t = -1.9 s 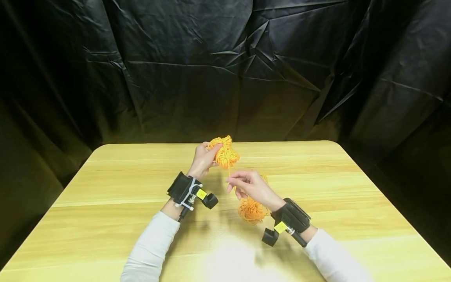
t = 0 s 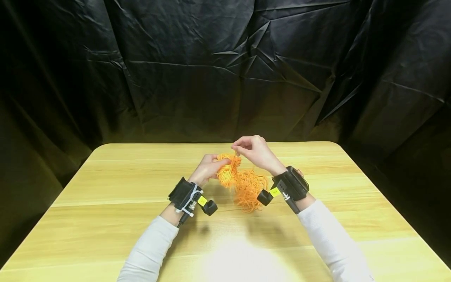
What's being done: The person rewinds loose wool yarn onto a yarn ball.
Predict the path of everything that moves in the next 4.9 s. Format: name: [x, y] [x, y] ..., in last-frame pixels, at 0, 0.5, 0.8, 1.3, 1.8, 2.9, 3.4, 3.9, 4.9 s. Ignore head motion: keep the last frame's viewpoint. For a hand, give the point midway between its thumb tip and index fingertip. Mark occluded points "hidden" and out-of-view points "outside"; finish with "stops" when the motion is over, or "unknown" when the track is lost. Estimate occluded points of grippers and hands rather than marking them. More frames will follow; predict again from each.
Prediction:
orange yarn ball: [228, 170] [223, 156] [225, 155] [229, 159] [231, 164] [226, 157] [223, 152] [226, 156] [234, 175]
loose tangle of orange yarn: [251, 190] [249, 195] [249, 199] [250, 196] [248, 198] [249, 200] [250, 190] [248, 198] [249, 198]
left hand: [224, 162] [216, 150] [216, 147] [223, 151] [226, 158] [218, 149] [215, 145] [218, 147] [231, 167]
right hand: [228, 149] [228, 162] [223, 179] [224, 185] [236, 180] [233, 184] [222, 204] [226, 172] [236, 174]

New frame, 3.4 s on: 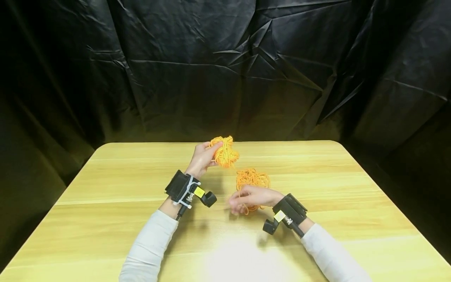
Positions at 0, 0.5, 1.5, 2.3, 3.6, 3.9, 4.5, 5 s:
orange yarn ball: [225, 151] [228, 154] [236, 173] [233, 174] [228, 156] [230, 162] [232, 171] [234, 173]
left hand: [217, 144] [220, 146] [233, 166] [231, 165] [221, 150] [226, 155] [229, 164] [231, 166]
right hand: [224, 203] [228, 171] [238, 172] [236, 159] [226, 192] [230, 185] [236, 162] [233, 157]

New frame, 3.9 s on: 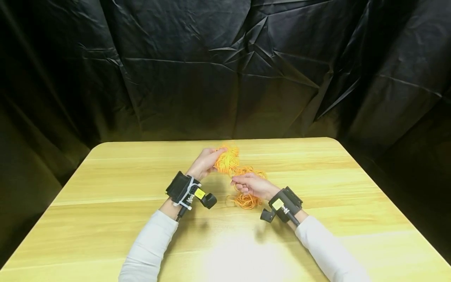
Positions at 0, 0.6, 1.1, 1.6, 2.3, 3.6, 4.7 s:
orange yarn ball: [227, 161] [229, 170] [230, 171] [228, 171] [225, 170] [231, 172] [225, 170]
loose tangle of orange yarn: [247, 190] [248, 190] [249, 184] [250, 177] [250, 183] [251, 190] [250, 183]
left hand: [222, 153] [226, 163] [227, 164] [226, 165] [223, 163] [226, 164] [222, 162]
right hand: [227, 184] [232, 161] [230, 156] [231, 147] [233, 133] [232, 172] [232, 148]

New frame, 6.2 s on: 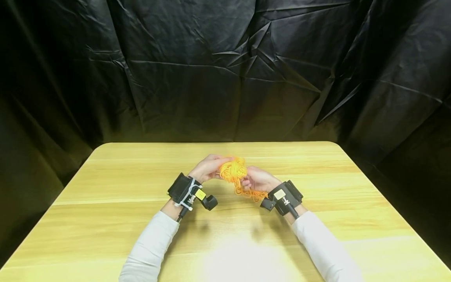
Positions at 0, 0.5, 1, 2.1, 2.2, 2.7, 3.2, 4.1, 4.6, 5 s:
orange yarn ball: [233, 170] [234, 177] [234, 178] [231, 161] [233, 163] [234, 171] [236, 178] [230, 165] [226, 158] [234, 167]
loose tangle of orange yarn: [253, 193] [255, 190] [256, 184] [254, 193] [254, 194] [256, 196] [257, 190] [251, 187] [253, 194] [257, 197]
left hand: [230, 163] [231, 169] [230, 170] [224, 154] [226, 156] [231, 164] [232, 170] [221, 159] [217, 151] [228, 158]
right hand: [232, 173] [237, 168] [238, 153] [229, 186] [230, 184] [232, 175] [235, 166] [233, 155] [233, 183] [232, 180]

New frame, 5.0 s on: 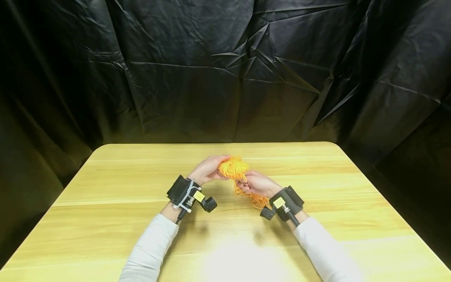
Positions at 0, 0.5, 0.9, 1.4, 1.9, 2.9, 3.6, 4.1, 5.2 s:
orange yarn ball: [233, 168] [235, 176] [235, 181] [232, 176] [232, 166] [233, 160] [230, 163] [233, 169] [228, 156]
loose tangle of orange yarn: [256, 197] [257, 199] [257, 196] [254, 186] [253, 188] [249, 193] [254, 190] stops
left hand: [227, 158] [231, 167] [231, 172] [229, 167] [227, 159] [223, 155] [224, 158] [229, 166] [221, 153]
right hand: [231, 181] [229, 174] [232, 171] [234, 161] [238, 162] [231, 173] [232, 170] [236, 148] [228, 173]

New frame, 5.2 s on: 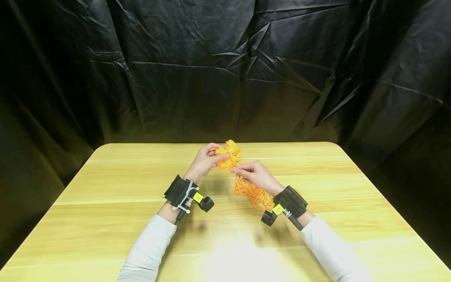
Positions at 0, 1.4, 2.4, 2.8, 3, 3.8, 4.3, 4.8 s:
orange yarn ball: [228, 156] [240, 168] [229, 157] [229, 163] [232, 168] [234, 158] [231, 156] [227, 163]
left hand: [221, 153] [234, 164] [223, 153] [226, 159] [230, 164] [228, 157] [224, 154] [224, 160]
right hand: [229, 173] [238, 145] [230, 173] [237, 153] [239, 139] [235, 170] [226, 178] [230, 162]

